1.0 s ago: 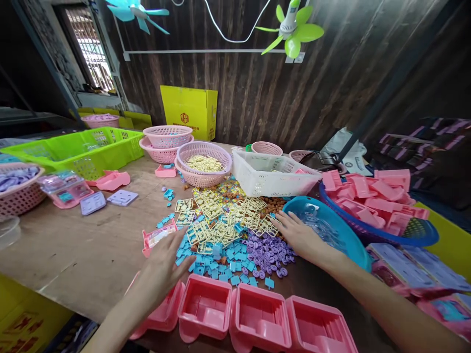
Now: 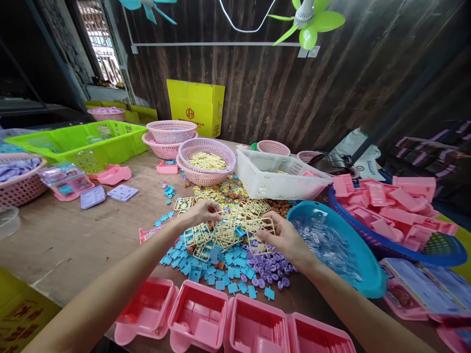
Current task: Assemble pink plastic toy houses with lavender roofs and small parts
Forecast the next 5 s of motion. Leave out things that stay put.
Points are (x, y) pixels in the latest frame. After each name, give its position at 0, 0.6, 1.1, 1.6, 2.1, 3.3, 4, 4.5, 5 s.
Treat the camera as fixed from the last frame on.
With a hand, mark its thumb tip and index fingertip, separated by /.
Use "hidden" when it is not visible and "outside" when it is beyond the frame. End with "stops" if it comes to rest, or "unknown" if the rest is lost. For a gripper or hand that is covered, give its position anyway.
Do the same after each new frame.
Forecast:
bunch of cream plastic frames: (259, 231) (232, 229) (244, 242) (245, 234) (233, 232) (251, 239) (241, 264) (251, 277) (255, 288)
left hand: (229, 221)/(220, 221) (202, 213)/(206, 210) (213, 212)/(209, 205) (209, 209)/(207, 207) (214, 232)/(219, 235) (227, 196)/(226, 197) (163, 234)/(161, 234) (165, 232)/(161, 230) (163, 224)/(162, 227)
right hand: (255, 231)/(259, 225) (234, 226)/(236, 208) (232, 234)/(234, 227) (236, 237)/(238, 235) (232, 240)/(226, 241) (252, 238)/(248, 241) (237, 268)/(232, 268) (247, 284)/(239, 282) (252, 296)/(247, 295)

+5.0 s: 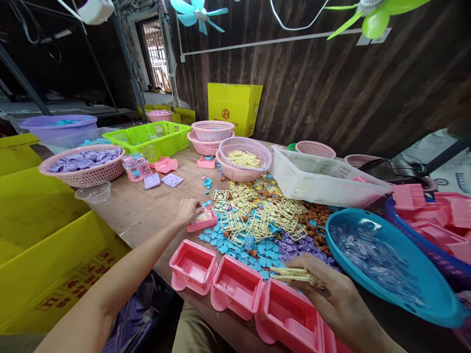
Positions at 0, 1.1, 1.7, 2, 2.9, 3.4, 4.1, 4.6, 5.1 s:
bunch of cream plastic frames: (292, 276) outside (360, 345) outside stops
bunch of cream plastic frames: hidden hidden hidden hidden (294, 228) (295, 228) (285, 221) (276, 220) (261, 213)
left hand: (205, 209)/(203, 211) (343, 324)/(348, 331) outside/(339, 312) (326, 319)/(318, 269) (266, 226)/(255, 218) (267, 225)/(260, 216) (275, 218)/(277, 220) (246, 206)/(244, 201) (257, 207)/(256, 207)
right hand: (294, 275)/(287, 274) outside/(362, 340) (360, 344)/(334, 312) (353, 320)/(337, 282) (299, 211)/(293, 214) (298, 216)/(297, 224) (290, 220)/(285, 225) (282, 218)/(276, 214) (268, 210)/(264, 212)

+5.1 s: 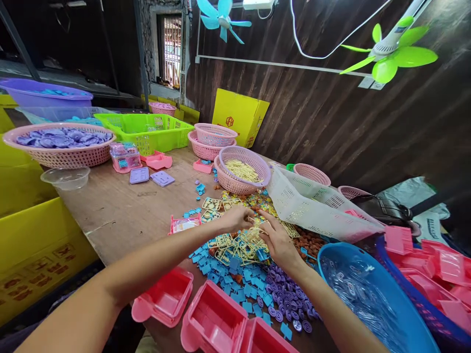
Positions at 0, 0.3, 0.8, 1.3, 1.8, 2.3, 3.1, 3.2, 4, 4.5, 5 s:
bunch of cream plastic frames: (254, 233) (247, 243) (230, 251) (243, 268) (301, 277) (295, 311) outside (271, 349) (270, 352) outside outside
left hand: (249, 225)/(249, 225) (204, 219)/(204, 217) (189, 222)/(189, 219) (247, 251)/(245, 259) (245, 221)/(241, 217) (279, 282)/(275, 293) (258, 348)/(260, 350) (257, 348)/outside (267, 352)/(276, 325) (268, 331)/(264, 329) outside/(281, 350)
right hand: (262, 232)/(258, 233) (257, 240)/(249, 228) (242, 251)/(231, 244) (256, 270)/(245, 266) (315, 288)/(303, 271) (311, 313)/(301, 307) outside/(269, 334) outside/(270, 329) outside/(274, 314) (301, 350)/(286, 325) (303, 349)/(288, 331)

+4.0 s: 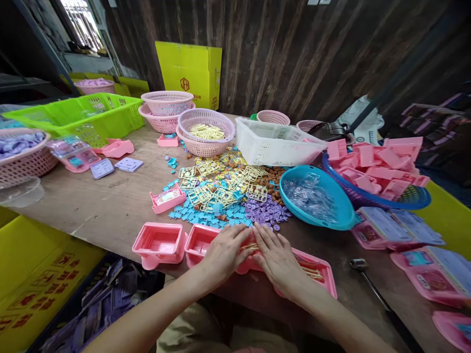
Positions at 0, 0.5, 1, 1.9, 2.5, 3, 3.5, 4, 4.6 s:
bunch of cream plastic frames: (249, 247) (258, 245) (266, 249) (256, 246) stops
bunch of cream plastic frames: hidden hidden hidden hidden hidden hidden (247, 180) (212, 190) (223, 172)
left hand: (249, 248)/(252, 232) (248, 238)/(246, 239) (265, 247)/(260, 245) (249, 247)/(251, 249) (248, 247)/(243, 244) (199, 194)/(201, 190) (206, 192)/(205, 188) (210, 174)/(210, 179) (211, 170)/(208, 163)
right hand: (255, 248)/(251, 227) (269, 238)/(260, 230) (271, 238)/(262, 233) (264, 243)/(261, 247) (267, 234)/(268, 242) (256, 193)/(252, 190) (248, 178)/(247, 182) (219, 185)/(212, 183) (226, 174)/(224, 173)

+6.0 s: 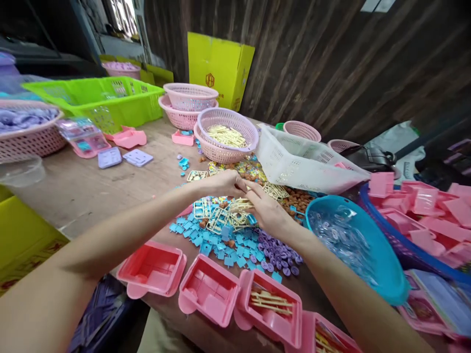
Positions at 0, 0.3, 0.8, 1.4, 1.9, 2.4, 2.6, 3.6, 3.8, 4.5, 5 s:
bunch of cream plastic frames: (240, 207) (244, 205) (230, 216) (212, 258) (213, 275) (203, 285) (210, 284) stops
bunch of cream plastic frames: hidden hidden hidden hidden hidden hidden hidden (229, 204) (225, 206) (243, 189) (239, 179)
left hand: (245, 198)/(245, 203) (195, 189)/(197, 189) (174, 205)/(173, 205) (208, 234)/(208, 237) (198, 311)/(213, 239) (203, 309)/(213, 245) (198, 279)/(204, 222) (214, 198)/(210, 202) (215, 192)/(215, 198) (219, 174)/(214, 172) (234, 173)/(227, 177)
right hand: (249, 206)/(238, 201) (250, 205)/(246, 208) (237, 218)/(228, 217) (221, 260)/(208, 259) (226, 283)/(211, 260) (208, 294)/(203, 261) (246, 233)/(241, 215) (238, 199)/(235, 201) (231, 208)/(228, 202) (244, 188)/(246, 192) (242, 181)/(241, 182)

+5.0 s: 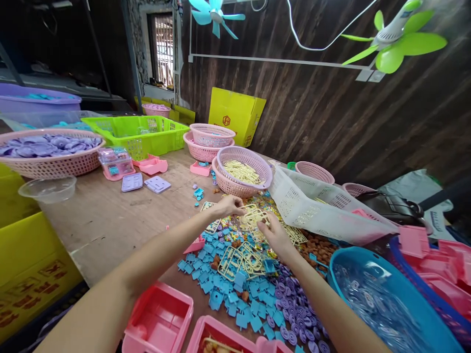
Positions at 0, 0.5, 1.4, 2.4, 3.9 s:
pink toy house base: (160, 320) (160, 320) (160, 320) (160, 320) (150, 323)
bunch of cream plastic frames: (255, 218) (269, 223) (235, 244) (212, 270) (155, 306)
left hand: (248, 210)/(240, 212) (251, 226)/(247, 220) (190, 232)/(187, 231) (198, 229)/(195, 232) (150, 334)/(154, 266)
right hand: (258, 220)/(257, 221) (272, 223)/(272, 212) (242, 246)/(231, 230) (220, 264)/(212, 261) (159, 311)/(163, 275)

